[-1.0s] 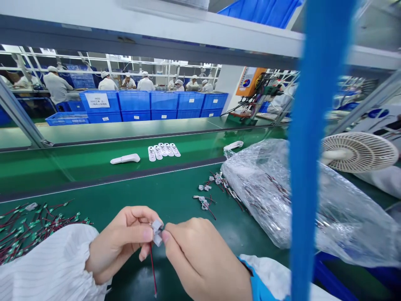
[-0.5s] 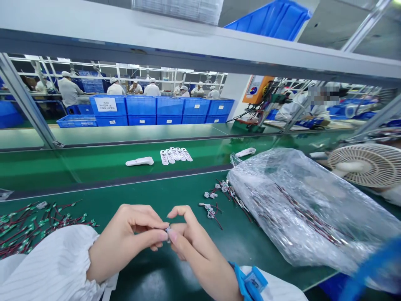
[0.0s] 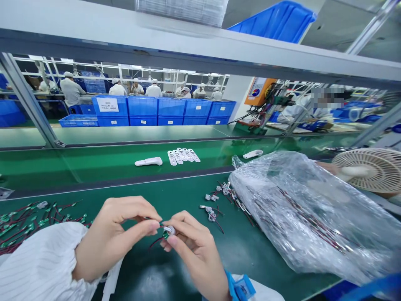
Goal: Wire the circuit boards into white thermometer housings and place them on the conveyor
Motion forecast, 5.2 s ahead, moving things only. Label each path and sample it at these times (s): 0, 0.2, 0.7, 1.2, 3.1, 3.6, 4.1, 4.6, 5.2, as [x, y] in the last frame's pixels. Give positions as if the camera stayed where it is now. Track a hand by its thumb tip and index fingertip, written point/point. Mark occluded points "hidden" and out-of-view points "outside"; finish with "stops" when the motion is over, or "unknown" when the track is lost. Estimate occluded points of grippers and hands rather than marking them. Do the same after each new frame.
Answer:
grey sensor holder with wired circuit board: [169, 231] [171, 221] [164, 163] [181, 160] hidden hidden hidden hidden hidden
white thermometer housing: [149, 161] [149, 161] [166, 153] [182, 155] [241, 153] stops
grey sensor holder with wired circuit board: hidden hidden hidden hidden hidden hidden [210, 221] [191, 214] [177, 210]
left hand: [158, 222]/[164, 228] [169, 220]/[175, 227] [165, 161]/[166, 165] [182, 158]/[182, 158] [209, 211]/[206, 208] [196, 206]/[195, 203] [213, 222]/[212, 222] [194, 218]/[187, 217] [180, 216]/[182, 208]
right hand: [168, 234]/[159, 235] [169, 222]/[161, 221] [170, 164]/[170, 159] [178, 163]/[177, 162] [232, 202]/[230, 201] [230, 193]/[227, 191] [225, 203]/[224, 209] [242, 222]/[239, 220] [189, 214]/[188, 214]

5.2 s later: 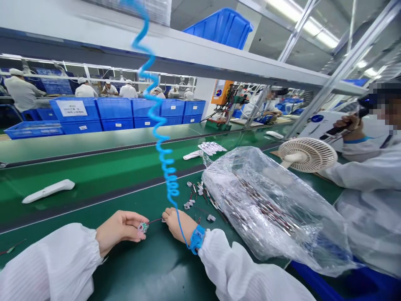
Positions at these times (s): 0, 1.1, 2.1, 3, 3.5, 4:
grey sensor holder with wired circuit board: [143, 227] [112, 246] [57, 275] [77, 265] [80, 252] [81, 257]
left hand: [146, 235]/[150, 222] [103, 252]/[112, 242] [50, 262]/[56, 292] [68, 256]/[63, 289] [75, 238]/[63, 281] [72, 258]/[67, 277]
right hand: [162, 223]/[162, 223] [97, 247]/[100, 256] [66, 300]/outside [86, 267]/[81, 290] [76, 268]/[73, 285] [85, 263]/[83, 275]

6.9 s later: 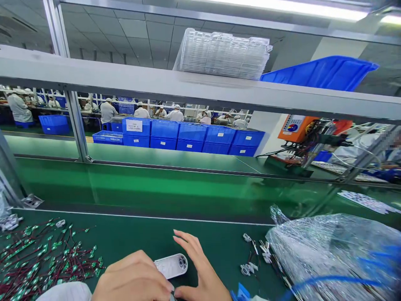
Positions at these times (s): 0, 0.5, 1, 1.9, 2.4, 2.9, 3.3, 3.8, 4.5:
grey sensor holder with wired circuit board: hidden outside outside [183, 269] [181, 271] [180, 268] [180, 266] [178, 269] hidden
white thermometer housing: [168, 268] [168, 268] [168, 268] [179, 271] [178, 272] [177, 272] [176, 270] [173, 273] [170, 233]

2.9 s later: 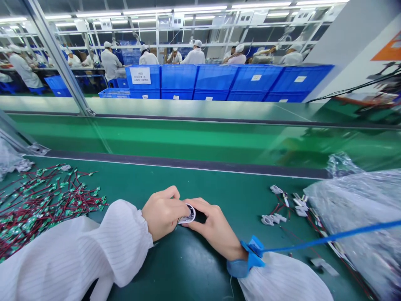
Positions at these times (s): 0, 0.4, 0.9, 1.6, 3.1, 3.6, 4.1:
white thermometer housing: [184, 216] [183, 214] [180, 216] [178, 180] hidden hidden hidden
grey plastic sensor holder: [282, 276] [282, 276] [282, 276] [282, 276] [265, 275] [244, 265] [226, 256]
left hand: [188, 209]/[190, 219] [189, 210]/[188, 219] [186, 208]/[192, 212] [180, 187]/[184, 176] [266, 264]/[260, 271] [283, 288]/[283, 290] [228, 252]/[219, 254]
right hand: [180, 221]/[176, 207] [181, 219]/[178, 208] [182, 219]/[176, 206] [249, 195]/[247, 172] outside unknown

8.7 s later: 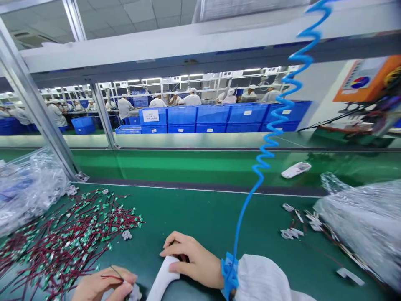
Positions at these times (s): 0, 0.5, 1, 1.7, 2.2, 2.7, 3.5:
grey plastic sensor holder: hidden [175, 294] [181, 293] [184, 290] hidden hidden hidden
white thermometer housing: [162, 280] [177, 300] [180, 297] [176, 299] [197, 211] [203, 167] [207, 169]
right hand: [168, 270]/[159, 258] outside/[179, 292] outside/[177, 283] [184, 294]/[185, 290] outside outside/[384, 287] [351, 252]/[357, 262]

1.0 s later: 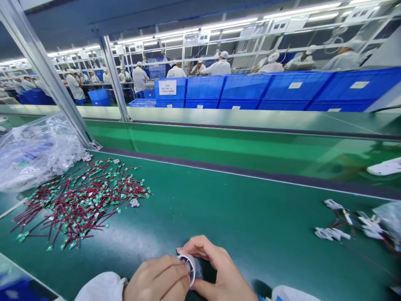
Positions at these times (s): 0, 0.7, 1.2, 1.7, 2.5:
white thermometer housing: [185, 271] [181, 271] [214, 192] [226, 145] [232, 148]
left hand: [190, 278]/[193, 281] [181, 261]/[190, 244] [235, 188]/[216, 194] [239, 142]/[227, 149] [317, 215]/[309, 209]
right hand: [190, 282]/[183, 257] [189, 268]/[190, 266] outside outside outside

